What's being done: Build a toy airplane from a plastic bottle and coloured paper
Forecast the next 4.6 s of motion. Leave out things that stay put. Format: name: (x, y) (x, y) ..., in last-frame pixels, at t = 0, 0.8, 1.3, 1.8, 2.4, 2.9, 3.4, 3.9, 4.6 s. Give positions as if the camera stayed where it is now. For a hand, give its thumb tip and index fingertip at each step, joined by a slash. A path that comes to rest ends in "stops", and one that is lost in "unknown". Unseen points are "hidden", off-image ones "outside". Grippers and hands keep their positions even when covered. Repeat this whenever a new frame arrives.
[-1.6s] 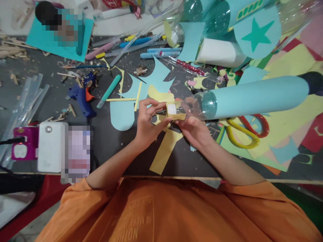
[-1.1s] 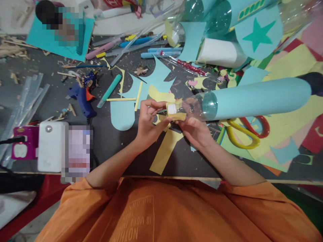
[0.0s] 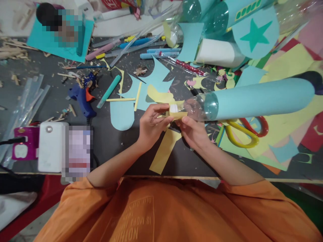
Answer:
clear plastic bottle wrapped in light blue paper: (250, 99) (251, 101) (251, 101) (250, 105) (250, 105) (254, 95) (256, 53) (175, 32) (165, 56)
small yellow paper piece: (177, 115) (177, 116) (177, 117) (176, 118) (176, 118) (170, 113) (162, 110) (141, 94) (165, 114)
left hand: (173, 120)/(167, 109) (173, 121)/(170, 112) (172, 122)/(168, 114) (172, 122)/(169, 113) (174, 121)/(171, 112) (169, 114)/(166, 103) (159, 114)/(160, 100) (142, 102)/(143, 84) (165, 110)/(162, 105)
right hand: (180, 119)/(188, 103) (180, 120)/(189, 104) (180, 120)/(186, 105) (179, 122)/(187, 105) (179, 123)/(188, 106) (194, 116)/(193, 96) (196, 99)/(197, 88) (185, 73)/(200, 41) (196, 103)/(193, 88)

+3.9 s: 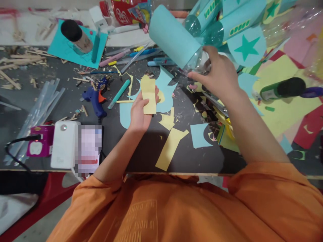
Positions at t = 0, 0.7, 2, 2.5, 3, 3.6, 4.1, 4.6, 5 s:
clear plastic bottle wrapped in light blue paper: (181, 44) (172, 63) stops
small yellow paper piece: (149, 96) (171, 113) (175, 114) stops
black and silver pen: (209, 98) (199, 100) (212, 106) (210, 112) (210, 111) (203, 115) stops
left hand: (150, 103)/(151, 87) (171, 110)/(168, 106) (174, 130)/(177, 117) (172, 132)/(177, 119) (173, 134)/(180, 121) (173, 135)/(180, 123) stops
right hand: (188, 78)/(201, 51) (198, 104)/(195, 91) (202, 97)/(189, 98) (188, 107)/(187, 104) (187, 108)/(184, 109) (180, 114)/(178, 115) (180, 114)/(178, 116) (178, 115)/(177, 117) (178, 116)/(177, 118)

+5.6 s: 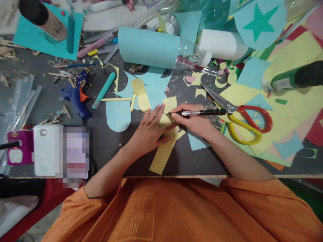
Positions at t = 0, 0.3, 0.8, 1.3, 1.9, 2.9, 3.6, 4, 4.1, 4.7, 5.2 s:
black and silver pen: (197, 113) (198, 112) (203, 109) (202, 110) (207, 109) (206, 109) (207, 108) (209, 108) (214, 106) (216, 106) (207, 113)
right hand: (172, 115)/(171, 118) (173, 116)/(172, 119) (174, 117)/(176, 121) (175, 112)/(174, 114) (178, 109)/(177, 113) (178, 109)/(177, 113) (179, 110)/(180, 113) (181, 109)/(184, 114) (183, 109)/(186, 114) (184, 112)/(187, 117) (178, 117)/(180, 122)

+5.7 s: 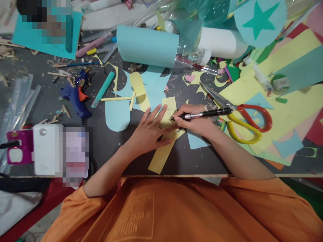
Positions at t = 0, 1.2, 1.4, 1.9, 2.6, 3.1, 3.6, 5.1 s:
small yellow paper piece: (170, 113) (170, 113) (170, 113) (170, 113) (173, 118) stops
black and silver pen: (201, 114) (213, 110) (208, 112) (214, 105) (210, 105) (205, 104) (205, 102) (201, 105)
left hand: (170, 139)/(176, 126) (170, 139)/(178, 126) (170, 140)/(178, 126) (169, 139)/(178, 127) (169, 134)/(173, 119) stops
right hand: (176, 117)/(179, 122) (183, 113)/(186, 118) (181, 116)/(184, 121) (182, 108)/(185, 113) (179, 104)/(182, 106) (174, 104)/(184, 112) (174, 105)/(183, 112) (173, 103)/(180, 110)

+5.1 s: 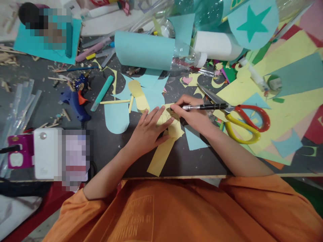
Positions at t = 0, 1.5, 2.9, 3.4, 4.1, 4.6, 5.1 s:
black and silver pen: (199, 107) (213, 103) (208, 104) (212, 102) (213, 98) (207, 100) (208, 100)
left hand: (167, 134)/(172, 120) (167, 134)/(171, 120) (169, 136)/(174, 120) (169, 136)/(173, 120) (173, 137)/(176, 122) stops
right hand: (171, 105)/(178, 112) (180, 100)/(184, 107) (180, 105)/(192, 113) (181, 103)/(192, 112) (181, 94)/(189, 104) (178, 98)/(187, 107) (179, 98)/(188, 108)

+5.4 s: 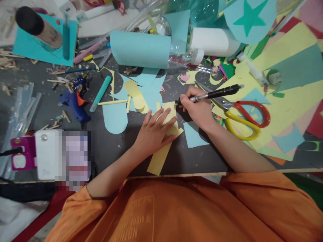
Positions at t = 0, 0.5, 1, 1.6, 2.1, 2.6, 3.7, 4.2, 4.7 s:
small yellow paper piece: (170, 118) (170, 118) (170, 118) (164, 128) (171, 104) (169, 112) (172, 112) stops
black and silver pen: (209, 95) (208, 95) (208, 94) (198, 115) (193, 115) (211, 112) (199, 95) stops
left hand: (173, 136)/(176, 119) (174, 136)/(176, 119) (175, 137)/(176, 119) (164, 130)/(166, 131) (157, 123)/(163, 110) (167, 130)/(167, 115) (170, 130)/(174, 112) stops
right hand: (179, 96)/(189, 105) (180, 98)/(190, 105) (180, 99)/(191, 107) (173, 108)/(170, 108) (176, 108)/(176, 98) (185, 95)/(180, 99) (172, 100)/(182, 106) (171, 98)/(181, 104) (170, 97)/(179, 104)

